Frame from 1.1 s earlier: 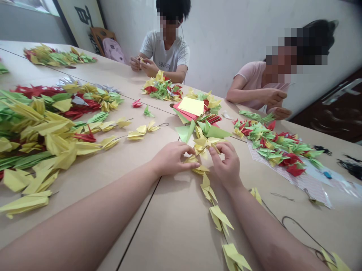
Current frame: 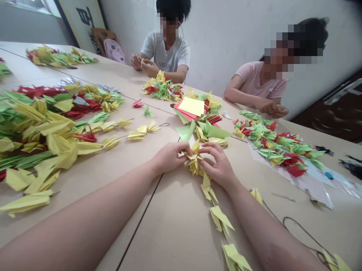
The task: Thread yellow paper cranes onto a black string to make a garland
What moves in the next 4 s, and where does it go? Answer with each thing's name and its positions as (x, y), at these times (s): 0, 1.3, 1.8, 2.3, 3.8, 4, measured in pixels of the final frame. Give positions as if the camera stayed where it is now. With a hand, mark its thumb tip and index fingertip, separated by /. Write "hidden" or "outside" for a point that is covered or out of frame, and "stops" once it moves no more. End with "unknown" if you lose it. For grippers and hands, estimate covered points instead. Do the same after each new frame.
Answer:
left hand: (185, 157)/(190, 158) (192, 152)/(190, 154) (192, 153)/(187, 154) (194, 159)/(192, 153) (196, 169)/(195, 161) (196, 167)/(195, 161)
right hand: (200, 159)/(198, 154) (202, 154)/(202, 156) (200, 158)/(202, 156) (203, 155)/(201, 158) (195, 176)/(195, 165) (198, 172)/(197, 165)

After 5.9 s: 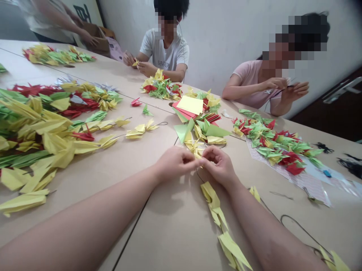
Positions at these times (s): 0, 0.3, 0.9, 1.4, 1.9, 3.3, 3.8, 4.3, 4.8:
garland of yellow paper cranes on black string: (208, 190) (207, 190) (206, 189) (203, 186) (209, 192) (202, 184) stops
left hand: (202, 161)/(190, 170) (194, 154)/(187, 152) (183, 143)/(178, 149) (191, 146)/(186, 146) (208, 195)/(205, 188) (201, 161)/(195, 159) (192, 154)/(195, 154) (197, 155)/(193, 154) (195, 151)/(191, 157)
right hand: (199, 159)/(203, 159) (197, 164)/(200, 163) (203, 169)/(203, 165) (202, 169)/(202, 165) (201, 166)/(200, 163) (199, 159)/(200, 157) (198, 159)/(200, 158) (200, 155)/(203, 155) (201, 153)/(201, 156)

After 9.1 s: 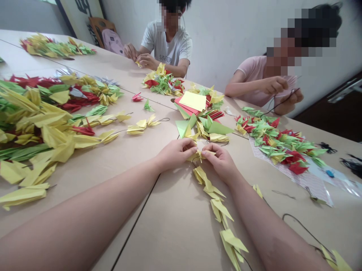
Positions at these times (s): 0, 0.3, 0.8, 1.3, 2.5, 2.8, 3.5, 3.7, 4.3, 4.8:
left hand: (197, 149)/(195, 152) (198, 149)/(195, 153) (201, 154)/(195, 156) (199, 150)/(194, 155) (199, 146)/(191, 156) (198, 146)/(194, 148) (195, 140)/(192, 149) (195, 139)/(191, 151) (199, 144)/(189, 157) (199, 146)/(189, 157)
right hand: (202, 152)/(205, 155) (203, 151)/(206, 154) (207, 148)/(209, 153) (204, 148)/(206, 154) (204, 152)/(210, 155) (203, 149)/(207, 153) (200, 155)/(217, 168) (197, 163)/(216, 168) (197, 181)/(208, 175) (197, 176)/(203, 173)

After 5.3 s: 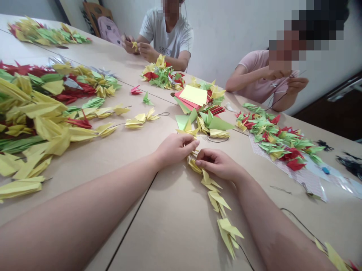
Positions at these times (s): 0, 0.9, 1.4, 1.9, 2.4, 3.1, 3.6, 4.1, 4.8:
garland of yellow paper cranes on black string: (202, 172) (205, 167) (205, 167) (204, 167) (203, 166) (206, 165) (207, 166) (209, 166) (207, 164)
left hand: (199, 141)/(189, 152) (202, 147)/(193, 153) (203, 147)/(193, 152) (202, 148)/(194, 153) (201, 148)/(194, 153) (199, 145)/(192, 150) (207, 168)/(194, 156) (207, 161)/(194, 157) (197, 145)/(193, 147)
right hand: (195, 163)/(201, 167) (198, 153)/(203, 158) (198, 152)/(202, 158) (198, 153)/(201, 158) (197, 152)/(200, 157) (200, 152)/(204, 157) (200, 153)/(204, 158) (200, 154)/(205, 158) (206, 148)/(208, 154)

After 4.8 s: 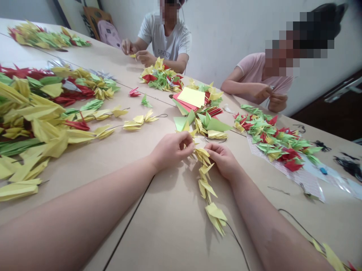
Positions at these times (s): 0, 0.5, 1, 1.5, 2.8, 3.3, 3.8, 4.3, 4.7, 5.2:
garland of yellow paper cranes on black string: (204, 165) (203, 165) (199, 163) (200, 162) (194, 159) stops
left hand: (194, 147)/(191, 148) (204, 157)/(194, 153) (197, 143)/(189, 146) (197, 141)/(186, 142) (196, 146)/(190, 143) (194, 145)/(192, 137) (194, 147)/(194, 145) (192, 147)/(196, 145) (192, 142)/(193, 139) (192, 141)/(191, 138)
right hand: (203, 150)/(205, 155) (200, 153)/(203, 158) (197, 156)/(199, 156) (200, 157)/(200, 153) (207, 149)/(201, 146) (207, 148)/(200, 145) (208, 150)/(201, 148) (202, 153)/(201, 148) (201, 150)/(202, 145) (199, 152)/(200, 142)

